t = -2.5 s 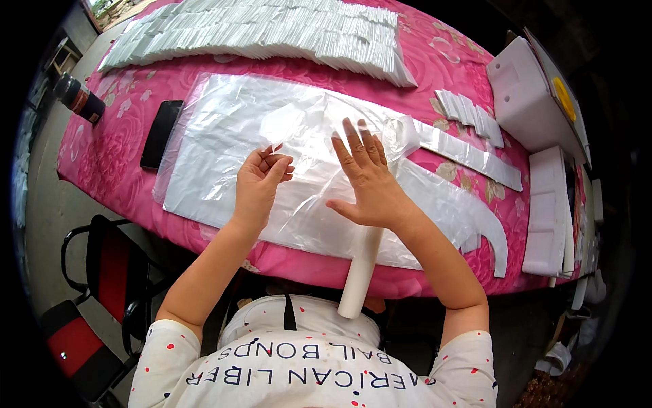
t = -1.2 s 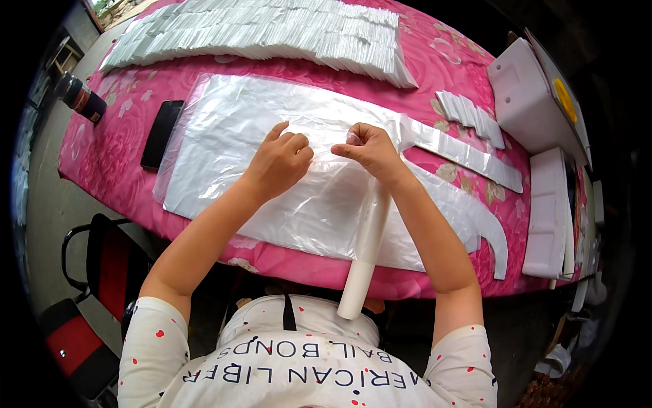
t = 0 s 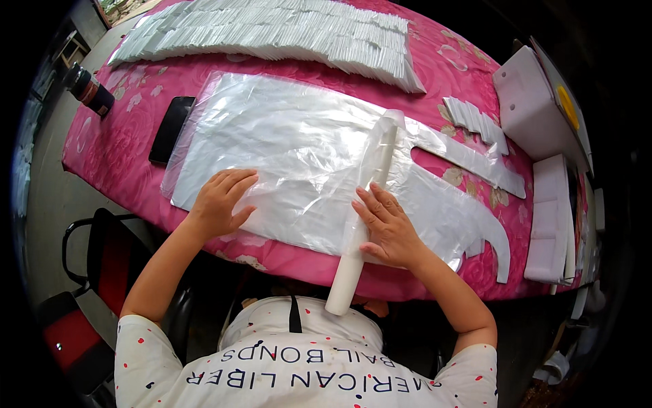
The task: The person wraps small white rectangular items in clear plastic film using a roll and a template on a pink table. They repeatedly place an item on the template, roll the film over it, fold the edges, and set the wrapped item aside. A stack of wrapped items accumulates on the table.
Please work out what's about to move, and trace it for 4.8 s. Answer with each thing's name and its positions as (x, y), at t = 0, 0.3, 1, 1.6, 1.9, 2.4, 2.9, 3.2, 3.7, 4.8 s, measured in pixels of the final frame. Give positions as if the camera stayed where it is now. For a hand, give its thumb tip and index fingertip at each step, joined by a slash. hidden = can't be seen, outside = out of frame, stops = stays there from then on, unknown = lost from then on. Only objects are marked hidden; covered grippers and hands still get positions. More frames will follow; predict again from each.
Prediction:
white plastic tube: (365, 209) (279, 182) (208, 155) (227, 167) (292, 169) (322, 198) (287, 169) (293, 175) (322, 201) (316, 248)
clear plastic film sheet: (290, 163) (244, 154) (214, 146) (237, 142) (301, 139) (334, 165) (303, 149) (309, 154) (335, 177) (334, 233)
left hand: (249, 204)/(254, 176) (195, 206)/(192, 180) (200, 241)/(174, 207) (200, 283)/(244, 272) (280, 286)/(286, 258) (267, 319)/(320, 306) (290, 272)/(283, 254) (289, 280)/(292, 265) (247, 284)/(307, 288) (284, 299)/(279, 292)
right hand: (351, 245)/(350, 201) (240, 271)/(217, 231) (192, 145)/(194, 122) (245, 112)/(215, 123) (308, 156)/(270, 141) (339, 236)/(294, 178) (295, 235)/(305, 230) (299, 235)/(305, 230) (305, 285)/(293, 263) (306, 248)/(316, 238)

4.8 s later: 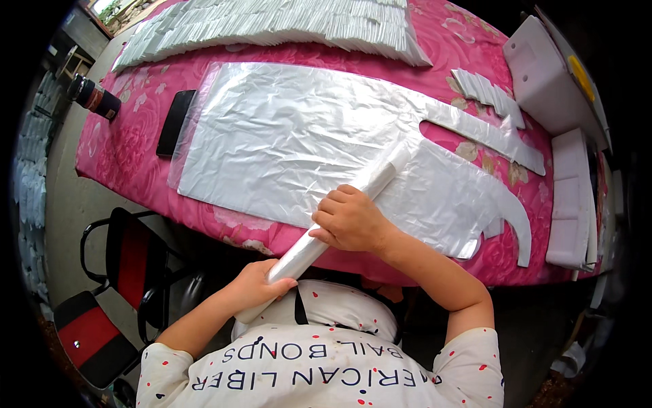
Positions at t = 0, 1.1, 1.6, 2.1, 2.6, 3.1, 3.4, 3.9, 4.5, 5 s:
white plastic tube: (326, 231) (305, 255) (335, 206) (351, 178) (350, 181) (367, 205) (351, 184) (357, 117) stops
clear plastic film sheet: (344, 214) (423, 174) (380, 184) (371, 165) (370, 166) (362, 181) (359, 200) (354, 191) (356, 193) (359, 199)
left hand: (294, 284)/(290, 278) (270, 296)/(271, 279) (294, 211)/(307, 183) (344, 271)/(365, 228) (339, 281)/(366, 242) (339, 275)/(368, 242) (342, 272)/(369, 245) (333, 267)/(360, 246) (329, 247)/(352, 226) (338, 228)/(354, 207)
right hand: (315, 231)/(325, 220) (478, 131)/(476, 136) (427, 121)/(427, 127) (395, 120)/(397, 126) (376, 207)/(375, 174) (410, 226)/(404, 191) (391, 196)/(377, 168) (388, 145)/(378, 114) (362, 230)/(351, 215) (368, 217)/(360, 208)

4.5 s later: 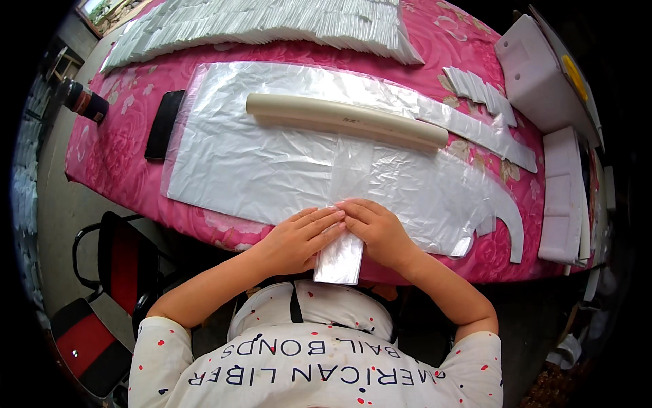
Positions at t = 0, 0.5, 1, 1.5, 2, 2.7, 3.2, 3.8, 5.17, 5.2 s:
clear plastic film sheet: (347, 194) (351, 199) (353, 177) (352, 168) (348, 208) (350, 209) (357, 179) (353, 175) (354, 195) (354, 192)
left hand: (321, 249)/(344, 227) (330, 230)/(346, 208) (336, 196)/(338, 180) (349, 214)/(350, 171) (328, 219)/(334, 212) (328, 232)/(346, 217) (332, 205)/(333, 177) (358, 225)/(349, 179) (330, 218)/(342, 191) (331, 215)/(341, 187)
right hand: (355, 231)/(343, 216) (360, 218)/(352, 208) (362, 191)/(361, 199) (361, 184)/(363, 198) (361, 218)/(357, 208) (362, 225)/(355, 216) (362, 196)/(362, 203) (357, 192)/(364, 197) (366, 214)/(360, 205) (367, 210)/(362, 203)

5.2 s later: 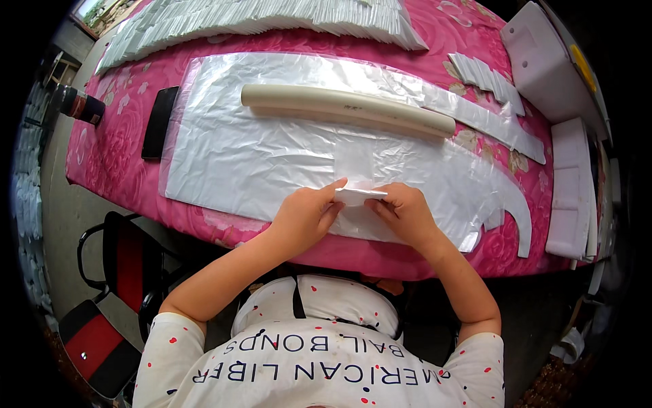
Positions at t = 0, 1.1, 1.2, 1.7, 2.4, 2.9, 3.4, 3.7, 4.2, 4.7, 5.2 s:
white plastic tube: (350, 106) (350, 106) (350, 106) (350, 106) (350, 106) (350, 106) (340, 112) (358, 137) (405, 169) (407, 179) (403, 180)
clear plastic film sheet: (357, 186) (361, 173) (360, 172) (339, 167) (394, 156) (509, 108) (516, 100) stops
clear plastic film sheet: (306, 149) (306, 149) (306, 149) (306, 149) (306, 149) (306, 149) (306, 149) (306, 149) (306, 149) (368, 153) (364, 153)
left hand: (334, 209)/(343, 180) (377, 209)/(357, 144) (376, 210)/(356, 143) (285, 264)/(294, 260) (294, 254)/(296, 234) (338, 187)/(354, 163) (369, 224)/(382, 180) (382, 220)/(379, 162) (406, 260)/(412, 212) (399, 270)/(408, 225) (394, 267)/(403, 227)
right hand: (371, 203)/(366, 197) (367, 187)/(375, 192) (373, 195)/(383, 193) (302, 195)/(310, 152) (415, 160)/(416, 153) (516, 109)/(520, 109) (401, 158)/(404, 129) (403, 217)/(407, 182) (512, 205)/(519, 193) (514, 203)/(517, 202) (510, 205)/(514, 204)

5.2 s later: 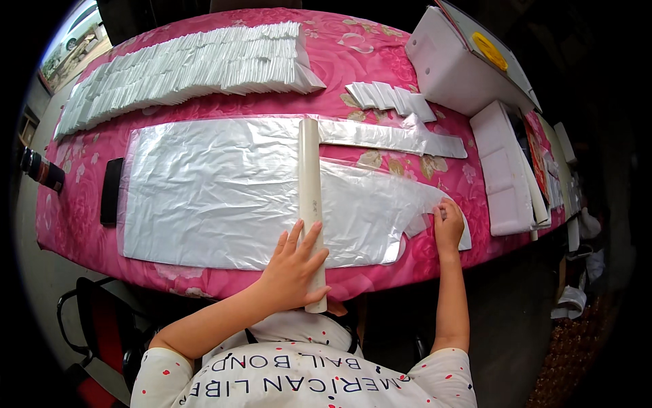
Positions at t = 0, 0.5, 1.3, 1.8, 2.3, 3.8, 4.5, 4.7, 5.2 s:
white plastic tube: (312, 212) (312, 206) (315, 222) (307, 223) (310, 221) (310, 221) (197, 214) (179, 213) (148, 204)
clear plastic film sheet: (280, 196) (276, 195) (232, 194) (240, 194) (254, 191) (235, 195) (192, 197) (179, 199) (173, 193)
left hand: (325, 289)/(324, 253) (314, 239)/(315, 230) (288, 219)/(295, 192) (299, 224)/(298, 194) (299, 228)/(299, 197) (280, 141)/(299, 148) (135, 220)/(155, 216) (127, 261)/(143, 255) (165, 287)/(136, 259)
right hand: (437, 206)/(442, 204) (303, 288)/(297, 258) (308, 307)/(325, 298) (309, 170)/(310, 194) (387, 110)/(379, 105) (323, 221)/(317, 200) (195, 263)/(176, 234) (194, 226)/(181, 202) (133, 202)/(131, 175)

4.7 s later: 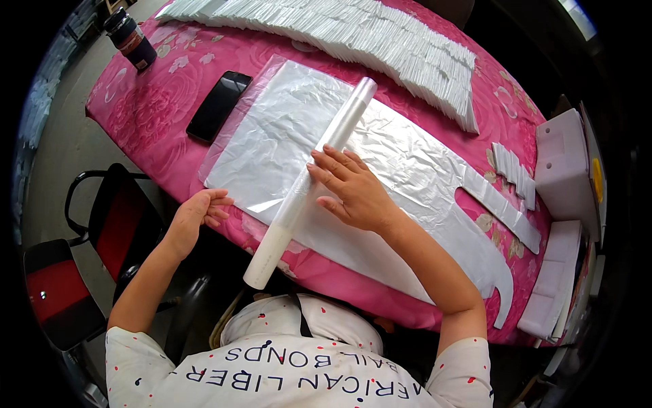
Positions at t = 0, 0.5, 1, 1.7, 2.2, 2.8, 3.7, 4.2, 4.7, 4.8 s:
white plastic tube: (309, 178) (263, 144) (320, 175) (412, 189) (427, 200) (437, 246) (356, 273) (343, 271) stops
clear plastic film sheet: (280, 148) (262, 133) (335, 146) (423, 173) (435, 189) (452, 228) (378, 253) (377, 253) (380, 254) (386, 245)
left hand: (205, 193)/(225, 192) (233, 236)/(213, 193) (258, 282)/(298, 266) (339, 297)/(336, 265) (345, 308)/(347, 271) (308, 287)/(358, 318) (316, 307)/(311, 295) (307, 306)/(305, 293) stops
right hand: (315, 199)/(312, 165) (240, 130)/(253, 101) (341, 142)/(298, 130) (380, 253)/(370, 211) (376, 266)/(380, 230) (365, 327)/(360, 288) (312, 294)/(321, 282) (446, 216)/(445, 216) (446, 222)/(443, 228) (464, 218)/(460, 223)

